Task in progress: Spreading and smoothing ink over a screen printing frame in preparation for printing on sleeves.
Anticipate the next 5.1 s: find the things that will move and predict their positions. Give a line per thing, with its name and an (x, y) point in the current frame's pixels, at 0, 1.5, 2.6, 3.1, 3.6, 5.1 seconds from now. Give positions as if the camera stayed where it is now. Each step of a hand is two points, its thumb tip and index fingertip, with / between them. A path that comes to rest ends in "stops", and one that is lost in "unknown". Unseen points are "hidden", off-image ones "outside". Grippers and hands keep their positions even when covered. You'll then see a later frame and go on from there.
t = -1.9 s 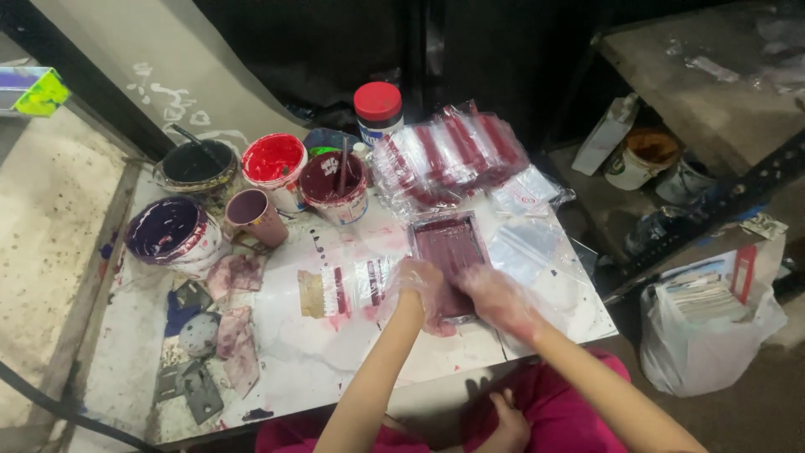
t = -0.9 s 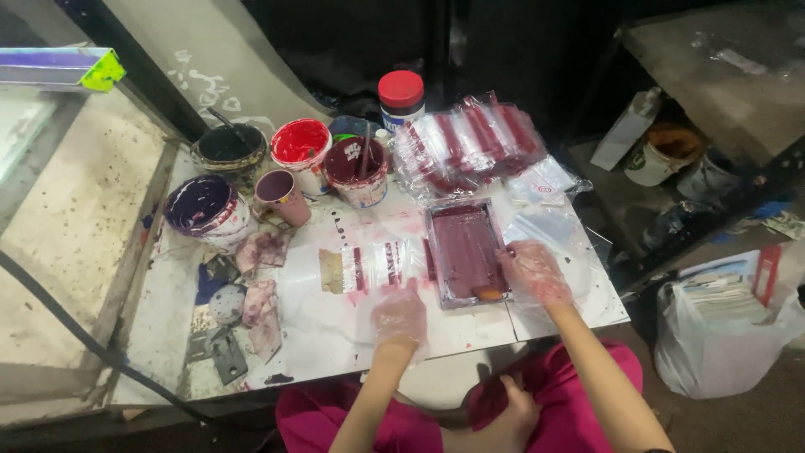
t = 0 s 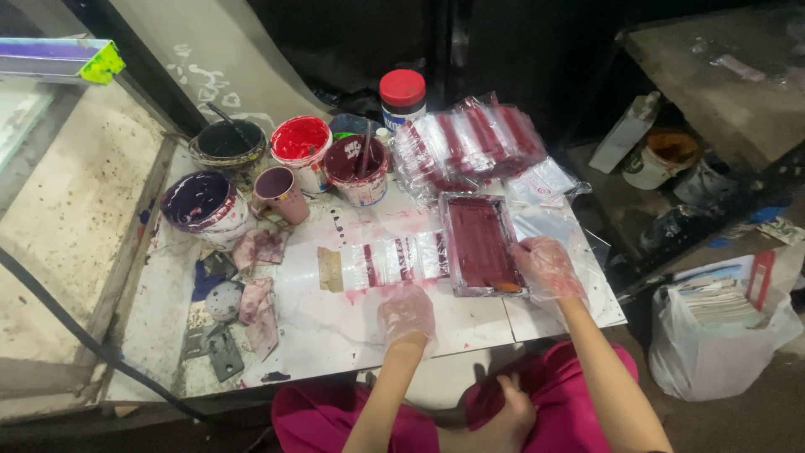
small screen printing frame with maroon ink: (482, 244) (491, 234) (332, 285) (247, 317) stops
left hand: (417, 303)/(413, 305) (441, 278)/(434, 292) (387, 432)/(392, 405) (349, 337)/(349, 338) (344, 248)/(343, 256) (381, 197)/(406, 188)
right hand: (508, 249)/(512, 254) (520, 243)/(519, 247) (369, 264)/(382, 280) (379, 237)/(375, 239) (491, 220)/(491, 220) (468, 245)/(415, 208)

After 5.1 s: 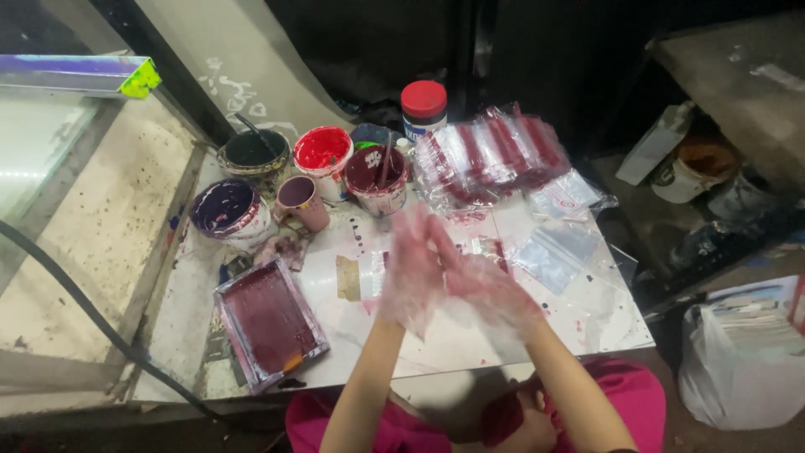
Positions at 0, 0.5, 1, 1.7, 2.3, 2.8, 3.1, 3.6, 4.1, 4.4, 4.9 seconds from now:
left hand: (403, 211)/(429, 202) (382, 175)/(421, 214) (378, 243)/(400, 226) (437, 268)/(426, 272) (440, 263)/(434, 266) (431, 256)/(407, 246) (427, 254)/(402, 252) (431, 266)/(404, 246) (355, 249)/(349, 253) (375, 255)/(367, 248) (374, 244)/(371, 246)
right hand: (492, 264)/(437, 225) (444, 340)/(404, 268) (448, 271)/(437, 233) (431, 261)/(454, 262) (449, 265)/(445, 247) (441, 274)/(449, 230) (446, 263)/(448, 234) (432, 271)/(441, 241) (512, 228)/(507, 225) (505, 237)/(506, 234) (509, 236)/(509, 237)

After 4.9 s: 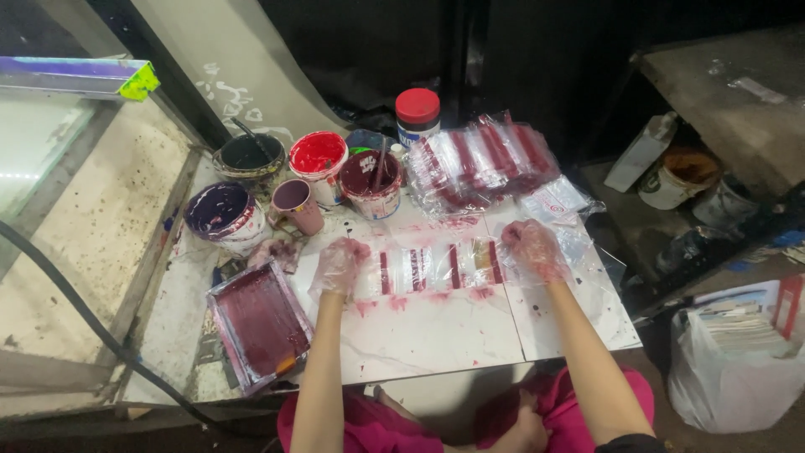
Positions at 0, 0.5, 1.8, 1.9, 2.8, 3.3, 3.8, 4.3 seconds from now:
clear sleeve strip with maroon printed stripes: (435, 267) (440, 260) (486, 158) stops
blank clear sleeve strip: hidden hidden hidden hidden (516, 263) (536, 293) (485, 298) (454, 296)
left hand: (369, 249)/(366, 252) (372, 247)/(372, 248) (448, 171)/(434, 163) (475, 205)/(466, 199) (484, 264)/(483, 274) (503, 247)/(488, 243) (468, 313)/(471, 301) (437, 303)/(432, 294)
right hand: (501, 243)/(501, 243) (512, 235)/(509, 236) (577, 141)/(579, 136) (570, 183)/(572, 187) (491, 281)/(486, 275) (556, 291)/(563, 300) (529, 301)/(502, 292) (505, 294)/(503, 288)

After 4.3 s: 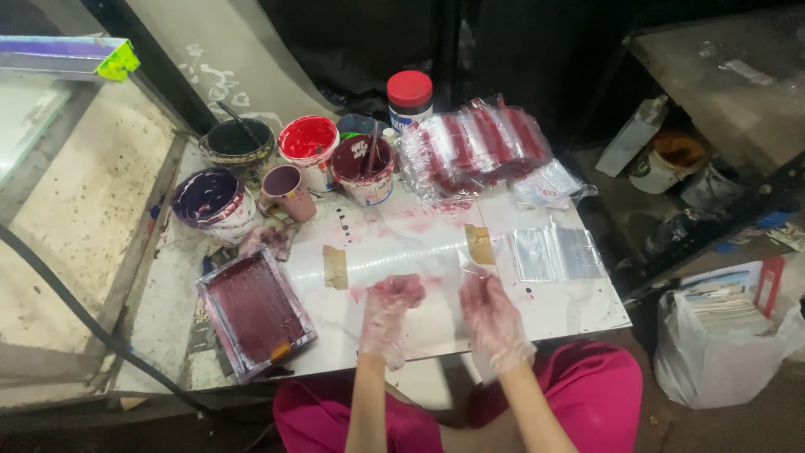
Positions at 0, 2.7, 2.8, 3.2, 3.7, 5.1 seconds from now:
small screen printing frame with maroon ink: (255, 312) (255, 312) (255, 312) (257, 313) (261, 311) (358, 268)
blank clear sleeve strip: (440, 283) (411, 257) stops
left hand: (423, 291)/(418, 282) (337, 256)/(334, 240) (319, 265)/(312, 254) (234, 330)/(227, 344) (246, 331)/(235, 343) (327, 270)/(319, 278)
right hand: (492, 281)/(490, 275) (483, 213)/(498, 208) (501, 248)/(489, 228) (504, 262)/(472, 255) (495, 270)/(477, 257) (504, 267)/(473, 264)

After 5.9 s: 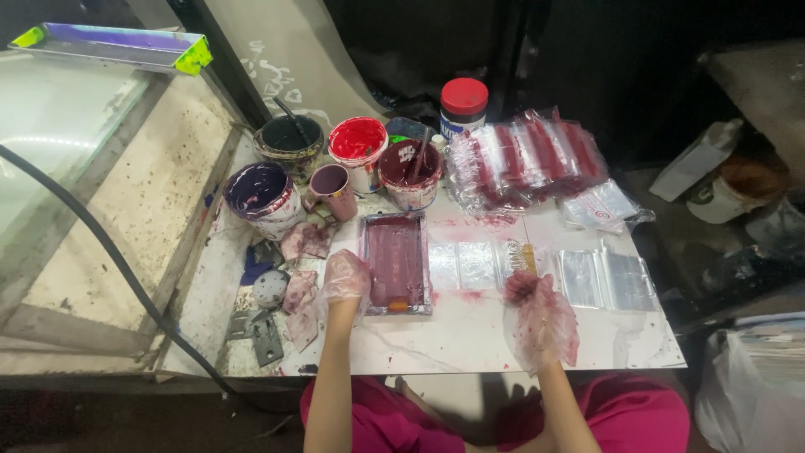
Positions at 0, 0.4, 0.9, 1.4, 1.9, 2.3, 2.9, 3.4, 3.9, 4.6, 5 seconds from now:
small orange squeegee: (398, 306) (398, 306) (396, 295) (388, 273) (384, 292) (419, 280) (392, 239) (398, 234) (401, 230) (399, 246) (399, 238)
left hand: (357, 260)/(351, 266) (357, 263)/(344, 270) (378, 321)/(363, 262) (375, 311)/(363, 262) (377, 317)/(355, 263) (364, 273)/(354, 281) (361, 267)/(356, 277) (362, 270)/(356, 276) (360, 269)/(355, 277) (358, 275)/(355, 277) (359, 281)/(357, 283)
right hand: (553, 278)/(515, 275) (477, 279)/(473, 271) (387, 306)/(405, 301) (396, 278)/(398, 277) (398, 287)/(373, 294) (420, 294)/(411, 293) (387, 245)/(386, 245) (396, 240)/(396, 238) (397, 235)/(399, 238) (388, 253)/(389, 258) (399, 246)/(403, 254)

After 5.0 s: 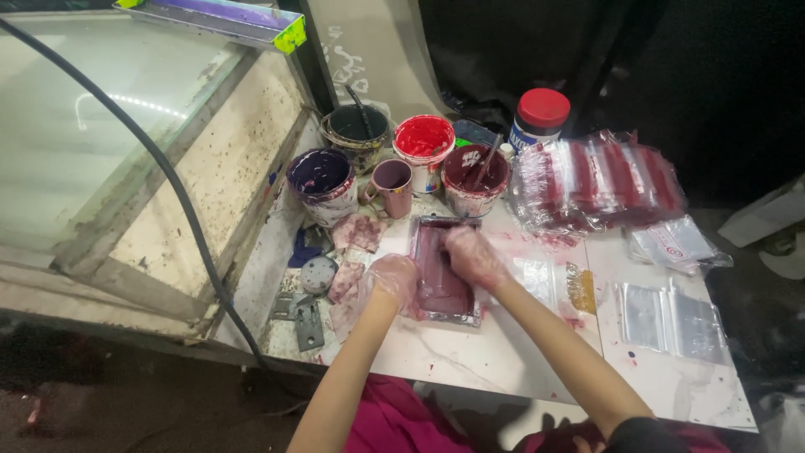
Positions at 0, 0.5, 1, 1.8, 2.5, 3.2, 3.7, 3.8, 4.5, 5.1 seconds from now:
small orange squeegee: (447, 244) (447, 247) (441, 297) (455, 269) (447, 270) (440, 296) (443, 255) (447, 288) (439, 256) (435, 243)
right hand: (449, 252)/(452, 261) (446, 261)/(452, 264) (451, 303)/(452, 311) (467, 275)/(470, 282) (451, 258)/(446, 280) (447, 281)/(447, 287) (454, 262)/(456, 269) (457, 295)/(459, 301) (442, 254)/(445, 262) (436, 242)/(441, 252)

